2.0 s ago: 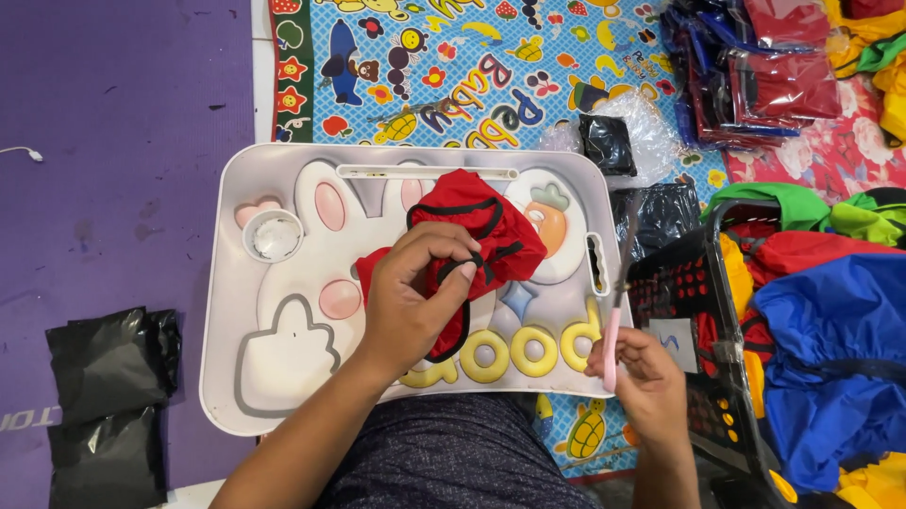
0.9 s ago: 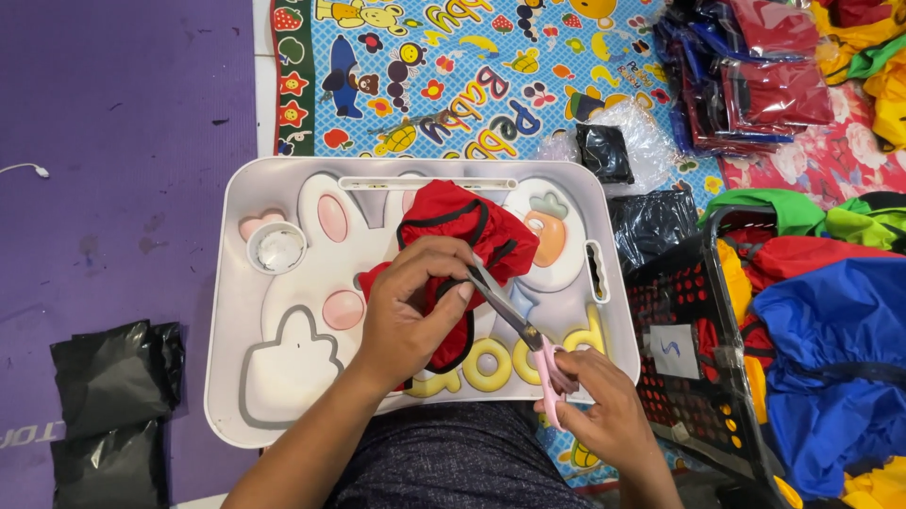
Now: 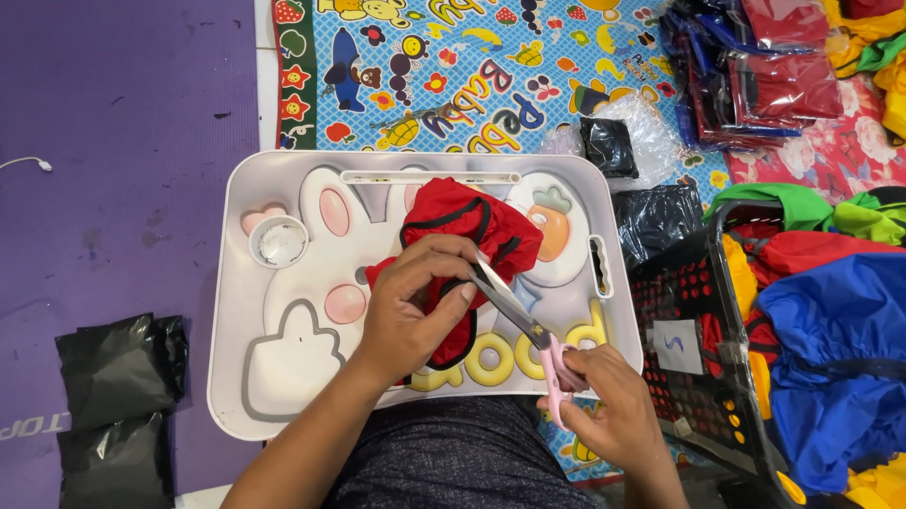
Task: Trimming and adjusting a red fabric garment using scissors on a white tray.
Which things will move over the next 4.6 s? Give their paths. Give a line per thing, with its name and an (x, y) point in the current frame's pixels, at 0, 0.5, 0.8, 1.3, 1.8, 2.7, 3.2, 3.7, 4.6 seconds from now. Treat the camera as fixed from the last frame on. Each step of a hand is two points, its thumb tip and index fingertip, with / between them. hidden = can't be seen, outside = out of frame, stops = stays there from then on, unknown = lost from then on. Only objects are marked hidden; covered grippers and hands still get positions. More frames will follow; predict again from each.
red garment with black trim: (460, 256) (460, 258) (464, 259) (465, 271) (475, 270) (466, 277) (482, 275) stops
pink-handled scissors: (541, 336) (553, 334) (544, 333) (618, 298) (607, 305) (633, 293) stops
left hand: (471, 296)/(472, 283) (469, 290)/(472, 281) (470, 293)/(474, 281) (451, 294)/(442, 279) (454, 286)/(467, 273) (166, 452)/(170, 449) unknown
right hand: (554, 403)/(557, 363) (552, 400)/(565, 362) (553, 395)/(560, 362) (629, 357)/(645, 327) (609, 366)/(623, 343) (526, 266)/(532, 252) (530, 261)/(536, 256) (540, 252)/(540, 241) (523, 269)/(527, 265)

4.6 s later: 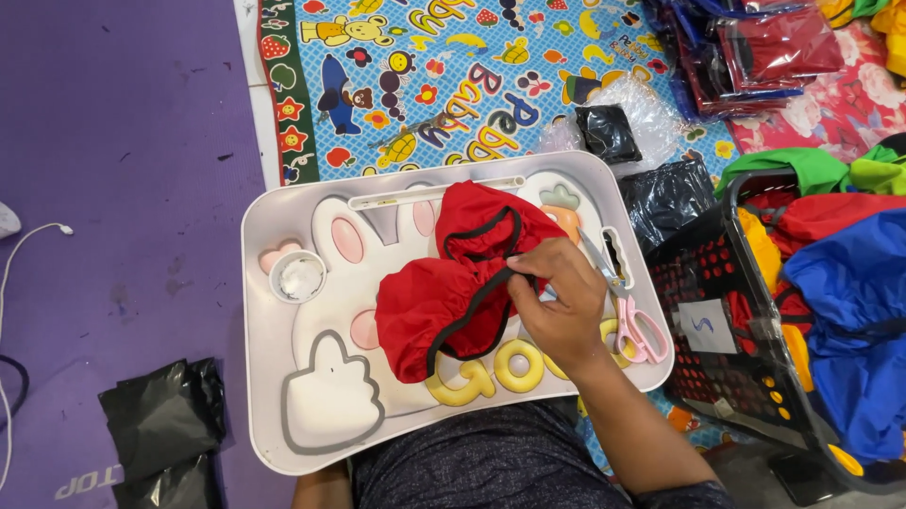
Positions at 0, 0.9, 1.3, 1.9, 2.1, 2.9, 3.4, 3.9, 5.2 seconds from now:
red garment with black trim: (464, 279) (471, 278) (479, 280) (441, 258) (431, 264) (438, 261) (442, 259) (449, 261) (439, 269)
right hand: (506, 266)/(508, 262) (512, 263)/(519, 265) (517, 275)/(528, 268) (491, 286)/(493, 292) (498, 287)/(494, 289) (521, 250)/(502, 264) (485, 298)/(501, 272) (503, 298)/(507, 304) (527, 285)/(522, 288)

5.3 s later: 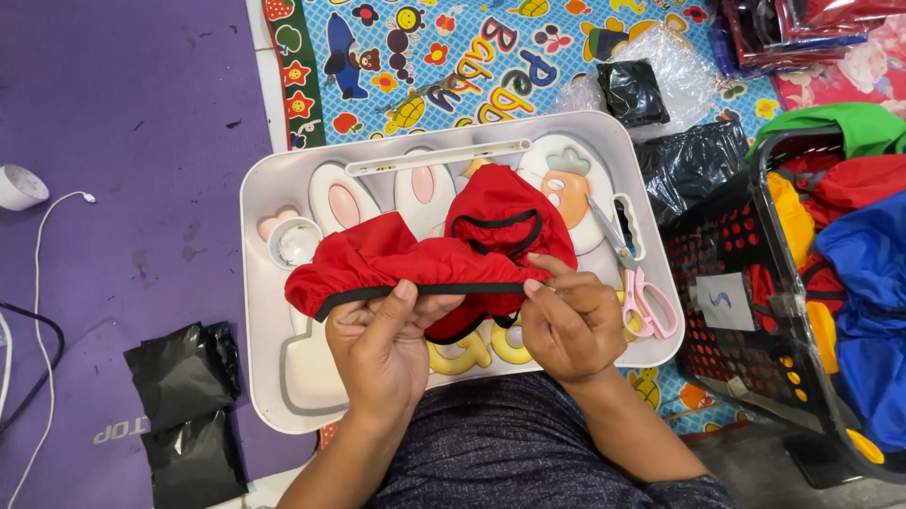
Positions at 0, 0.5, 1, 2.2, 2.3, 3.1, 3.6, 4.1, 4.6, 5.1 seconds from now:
red garment with black trim: (446, 254) (445, 257) (442, 261) (425, 262) (429, 263) (413, 261) (425, 263) (428, 272) (429, 271) (437, 268)
left hand: (401, 291)/(409, 289) (407, 293)/(414, 285) (381, 268)/(405, 271) (364, 260)/(381, 249) (377, 261)/(394, 248) (318, 258)/(308, 225) (421, 270)/(422, 253) (370, 266)/(384, 285) (413, 271)/(428, 283) (385, 257)/(395, 258)
right hand: (534, 283)/(529, 285) (528, 287)/(538, 309) (555, 260)/(545, 262) (518, 265)/(513, 256) (499, 275)/(510, 249) (553, 280)/(561, 280) (482, 278)/(482, 288) (543, 274)/(544, 288) (500, 285)/(505, 274) (537, 269)/(536, 285)

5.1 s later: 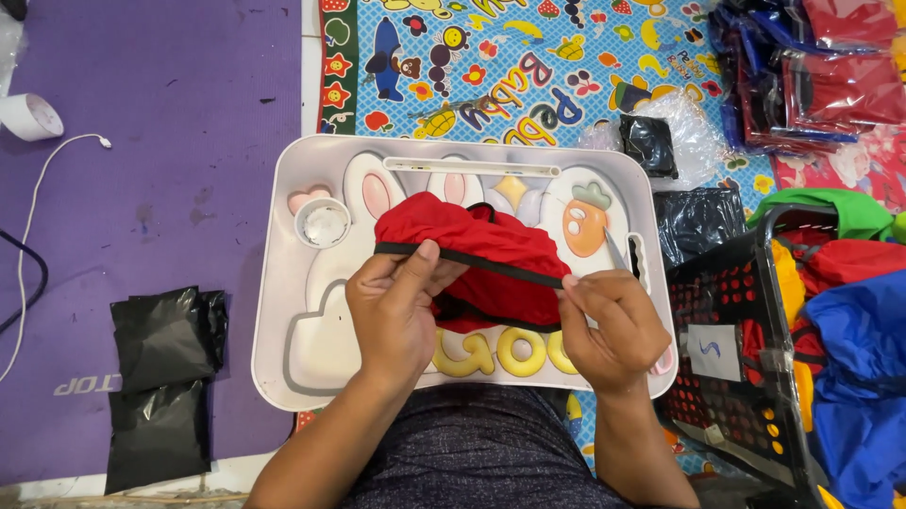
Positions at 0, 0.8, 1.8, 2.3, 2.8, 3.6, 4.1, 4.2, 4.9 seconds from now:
red garment with black trim: (474, 259) (443, 264) (463, 268) (455, 268) (472, 285) (470, 287) (474, 271) (479, 267) (467, 282)
left hand: (428, 240)/(435, 244) (461, 271)/(474, 266) (415, 263)/(439, 282) (487, 286)/(500, 293) (435, 282)/(444, 291) (439, 278)/(458, 261) (432, 276)/(429, 284) (427, 273)/(421, 287) (442, 268)/(443, 271)
right hand: (565, 274)/(564, 288) (513, 287)/(515, 277) (559, 289)/(562, 292) (532, 275)/(528, 272) (554, 281)/(544, 287) (546, 255)/(542, 252) (546, 254)/(543, 270) (562, 251)/(558, 267) (512, 282)/(539, 257)

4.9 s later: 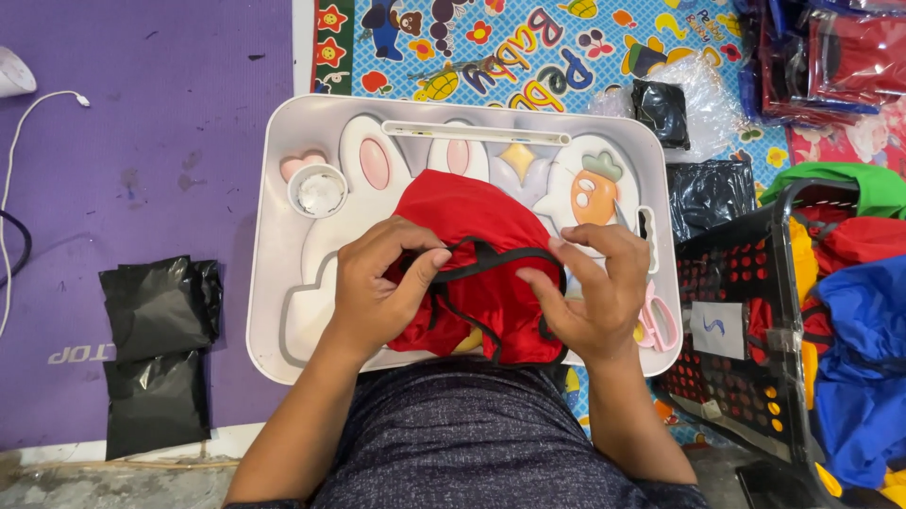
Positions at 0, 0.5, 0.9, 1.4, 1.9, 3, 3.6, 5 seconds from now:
red garment with black trim: (473, 263) (468, 266) (464, 269) (470, 268) (489, 262) (507, 270) stops
pink-handled scissors: (644, 279) (644, 279) (644, 279) (644, 279) (644, 279) (644, 279) (647, 278) (561, 275)
left hand: (446, 248)/(447, 251) (449, 252)/(488, 267) (501, 288)/(493, 273) (492, 266)/(487, 261) (507, 251)/(506, 250) (483, 209)/(486, 211) (480, 216)/(477, 213) (491, 226)/(496, 225)
right hand: (519, 264)/(550, 239) (506, 263)/(510, 266) (495, 273)/(499, 271) (514, 267)/(508, 253) (554, 228)/(541, 238) (666, 293)/(685, 289) (641, 332)/(666, 326) (579, 326)/(588, 302)

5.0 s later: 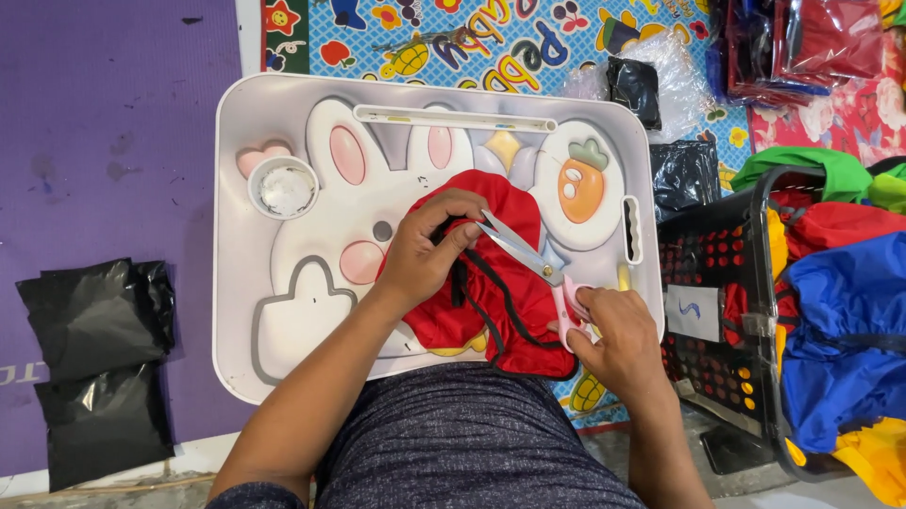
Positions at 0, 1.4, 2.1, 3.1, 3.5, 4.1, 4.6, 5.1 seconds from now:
pink-handled scissors: (553, 276) (545, 277) (555, 272) (540, 273) (535, 280) (534, 282) (603, 249) (621, 237)
left hand: (479, 225)/(483, 223) (485, 225)/(488, 219) (477, 200)/(492, 194) (473, 212)/(481, 204) (473, 213)/(480, 203) (472, 211)/(479, 202) (471, 211)/(482, 201) (464, 215)/(477, 201)
right hand: (562, 319)/(572, 295) (555, 327)/(559, 304) (555, 333)/(562, 298) (546, 328)/(547, 304) (541, 341)/(545, 309) (545, 339)/(544, 306) (589, 304)/(596, 280) (624, 281)/(630, 265)

